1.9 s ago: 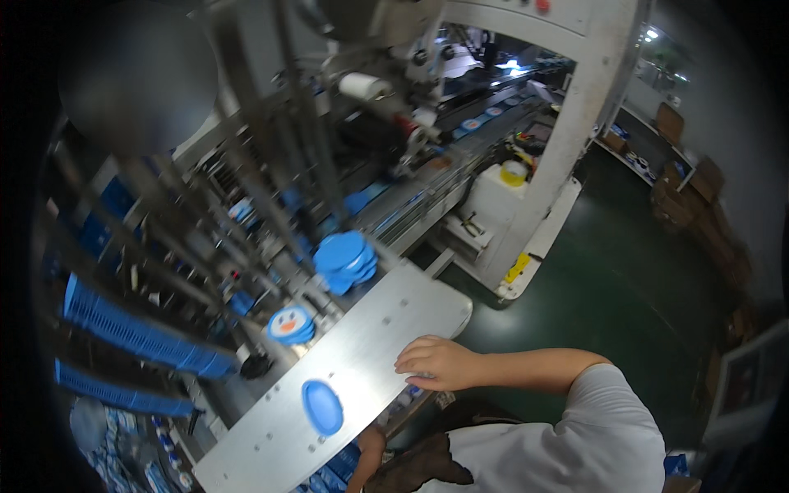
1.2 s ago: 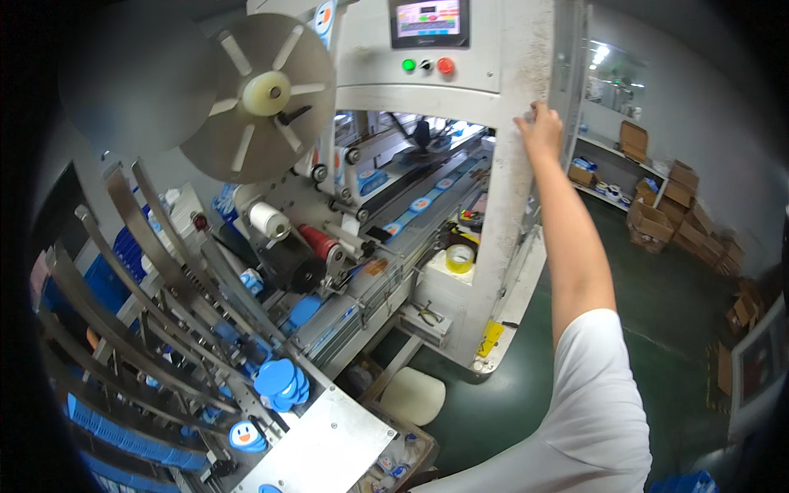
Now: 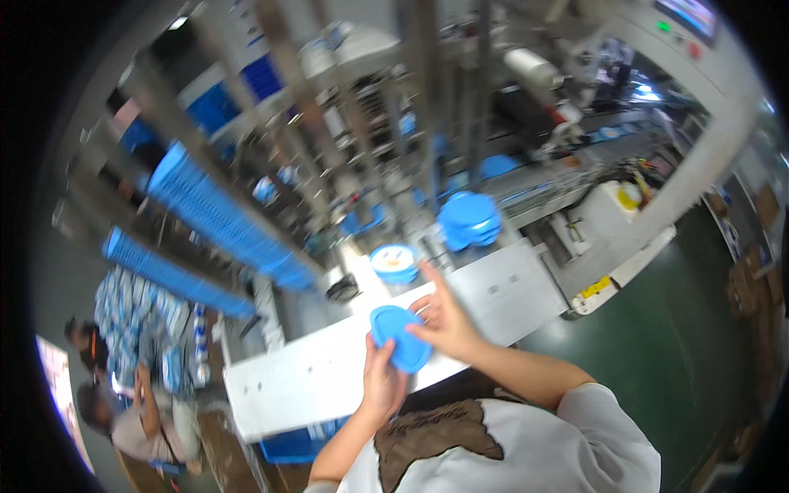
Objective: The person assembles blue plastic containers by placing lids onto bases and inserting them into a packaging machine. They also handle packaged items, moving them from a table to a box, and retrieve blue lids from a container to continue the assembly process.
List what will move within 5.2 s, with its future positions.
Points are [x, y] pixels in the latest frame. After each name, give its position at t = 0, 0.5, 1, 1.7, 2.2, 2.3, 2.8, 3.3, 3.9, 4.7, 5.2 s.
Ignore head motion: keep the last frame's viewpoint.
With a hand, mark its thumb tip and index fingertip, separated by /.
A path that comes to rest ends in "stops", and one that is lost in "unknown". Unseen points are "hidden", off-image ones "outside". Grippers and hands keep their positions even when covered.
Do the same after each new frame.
plain blue oval lid: [401, 338] [355, 373] [370, 381] [371, 387] [359, 386] [359, 387] [361, 390] [360, 387] [375, 391] stops
small wad of clear tape: [556, 243] [366, 337] [376, 351] [373, 364] [351, 358] [358, 358] [356, 356] [366, 343] [345, 362] [393, 290] [377, 318]
left hand: [381, 342]/[381, 323] [311, 357]/[346, 326] [328, 363]/[361, 337] [327, 364]/[356, 341] [317, 369]/[349, 341] [316, 370]/[350, 344] [322, 367]/[359, 344] [325, 365]/[361, 343] [330, 364]/[375, 346] [340, 364]/[377, 353] [341, 362]/[380, 352]
right hand: [408, 336]/[423, 270] [375, 344]/[365, 327] [387, 358]/[375, 349] [389, 373]/[378, 365] [373, 370]/[357, 357] [378, 366]/[362, 354] [372, 360]/[362, 351] [374, 352]/[369, 344] [362, 361]/[353, 354] [396, 310]/[388, 305] [382, 340]/[379, 336]

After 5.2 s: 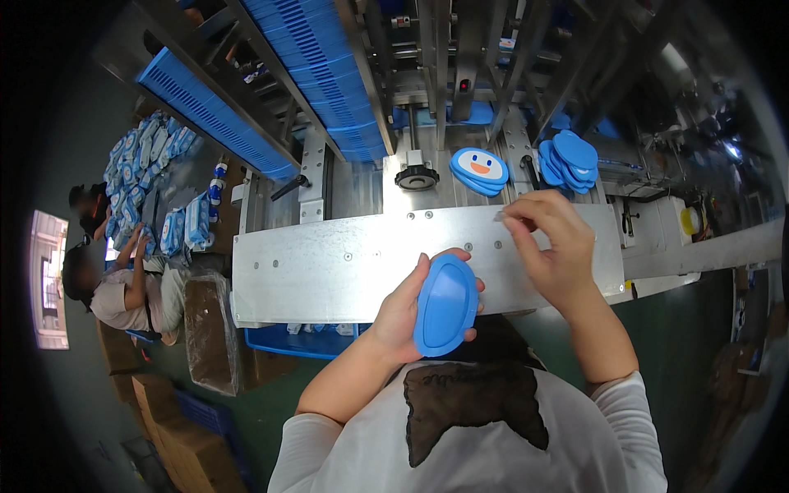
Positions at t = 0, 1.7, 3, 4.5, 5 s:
plain blue oval lid: [445, 304] [440, 292] [430, 289] [374, 245] [375, 251]
small wad of clear tape: [501, 216] [420, 324] [431, 287] [414, 284] [462, 261]
left hand: [421, 253]/[471, 257] [422, 246]/[463, 246] [406, 241]/[445, 240] [324, 220]/[351, 193] [324, 225]/[351, 197]
right hand: [494, 244]/[496, 238] [451, 309]/[444, 300] [447, 290]/[445, 276] [435, 287]/[432, 281] [464, 278]/[462, 271]

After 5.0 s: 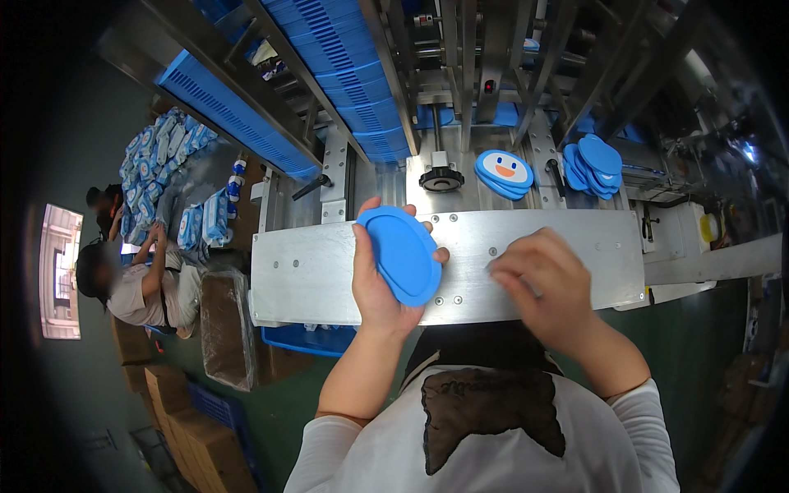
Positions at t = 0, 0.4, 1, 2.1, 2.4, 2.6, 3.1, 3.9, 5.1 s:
plain blue oval lid: [401, 255] [418, 259] [428, 264] [435, 264] [436, 273] [452, 278] [435, 276] [426, 213] hidden
small wad of clear tape: [489, 269] [462, 297] [470, 295] [440, 319] hidden hidden hidden hidden hidden
left hand: [348, 229]/[377, 200] [360, 227]/[395, 198] [371, 229]/[410, 203] [382, 229]/[426, 205] [363, 236]/[424, 198] [376, 238]/[444, 203] [372, 242]/[430, 210] [427, 211]/[418, 211] [593, 181]/[600, 143]
right hand: [491, 285]/[489, 279] [479, 303]/[473, 295] [484, 308]/[479, 296] [457, 330]/[452, 322] [571, 279]/[573, 265] [543, 304]/[542, 289] [472, 366]/[474, 357] [609, 247]/[593, 221] [642, 252]/[637, 240]

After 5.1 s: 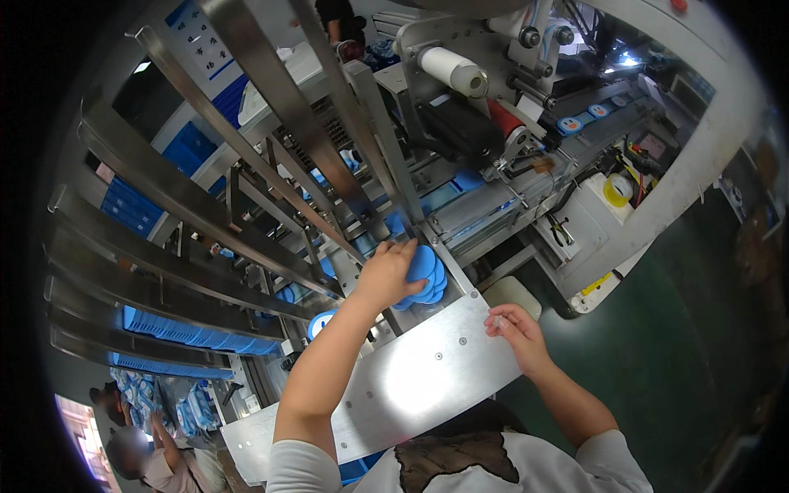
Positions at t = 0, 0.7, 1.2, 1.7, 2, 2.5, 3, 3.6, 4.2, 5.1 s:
small wad of clear tape: hidden [380, 421] [445, 338] [390, 382] [360, 403] [318, 431] [321, 435] [323, 429] [336, 415] [336, 428]
plain blue oval lid: [418, 263] [376, 407] [309, 402] [275, 437] [315, 432] [334, 454] [332, 457] [329, 461] [326, 461] [311, 458]
small bunch of blue lids with penguin label: [423, 269] [388, 402] [407, 376] [413, 266] [398, 276] stops
left hand: [421, 285]/[412, 241] [365, 370]/[383, 350] [283, 401]/[300, 374] [257, 442]/[254, 414] [283, 433]/[294, 400] [301, 451]/[330, 413] unknown
right hand: [501, 323]/[491, 314] [381, 432]/[355, 380] [447, 350]/[402, 338] [404, 305]/[410, 274] [401, 324]/[402, 297] [334, 431]/[316, 428] [335, 437]/[324, 435] [336, 434]/[325, 427] [344, 425]/[337, 423] [347, 433]/[334, 431]

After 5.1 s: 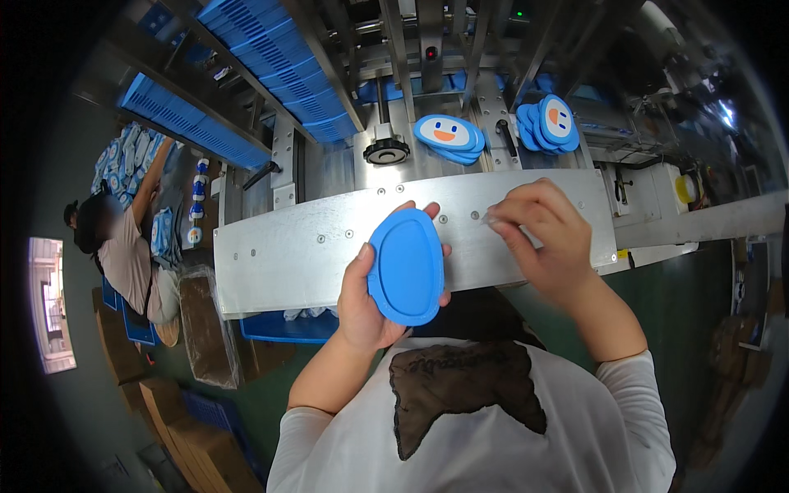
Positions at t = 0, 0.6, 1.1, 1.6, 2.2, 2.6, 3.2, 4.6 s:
small wad of clear tape: [489, 219] [476, 222] [457, 248] [441, 268] [445, 270] [467, 253] [452, 264] [397, 285]
plain blue oval lid: [406, 266] [401, 259] [399, 253] [395, 248] [388, 250] [382, 249] [400, 251] [393, 266]
left hand: [365, 241]/[410, 202] [354, 233]/[388, 191] [353, 228]/[383, 188] [348, 226]/[381, 185] [342, 228]/[371, 186] [339, 227]/[368, 187] [362, 219]/[401, 190] [362, 232]/[405, 206]
right hand: [495, 234]/[493, 221] [486, 233]/[485, 222] [467, 258]/[466, 248] [460, 270]/[455, 262] [458, 275]/[453, 269] [464, 270]/[461, 262] [453, 276]/[451, 271] [410, 291]/[399, 290]

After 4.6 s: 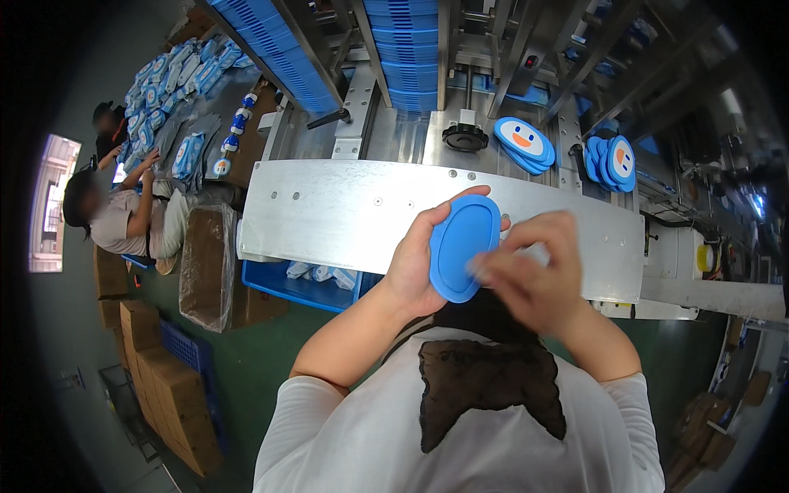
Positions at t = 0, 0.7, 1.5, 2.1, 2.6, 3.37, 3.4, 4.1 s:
small wad of clear tape: [473, 266] [494, 231] [455, 224] [641, 236] [615, 232] hidden hidden hidden
plain blue oval lid: [464, 248] [457, 252] [445, 253] [484, 192] [476, 153] outside outside hidden
left hand: [444, 204]/[490, 193] [425, 198]/[484, 197] [420, 201]/[465, 200] [471, 186]/[464, 165] [459, 147]/[447, 133] outside outside [399, 29]/[398, 22]
right hand: [480, 276]/[478, 271] [491, 252]/[493, 238] [464, 233]/[462, 216] [640, 239]/[640, 221] [618, 241]/[632, 203] [568, 220]/[573, 191] [570, 219]/[574, 191] [552, 220]/[553, 205]

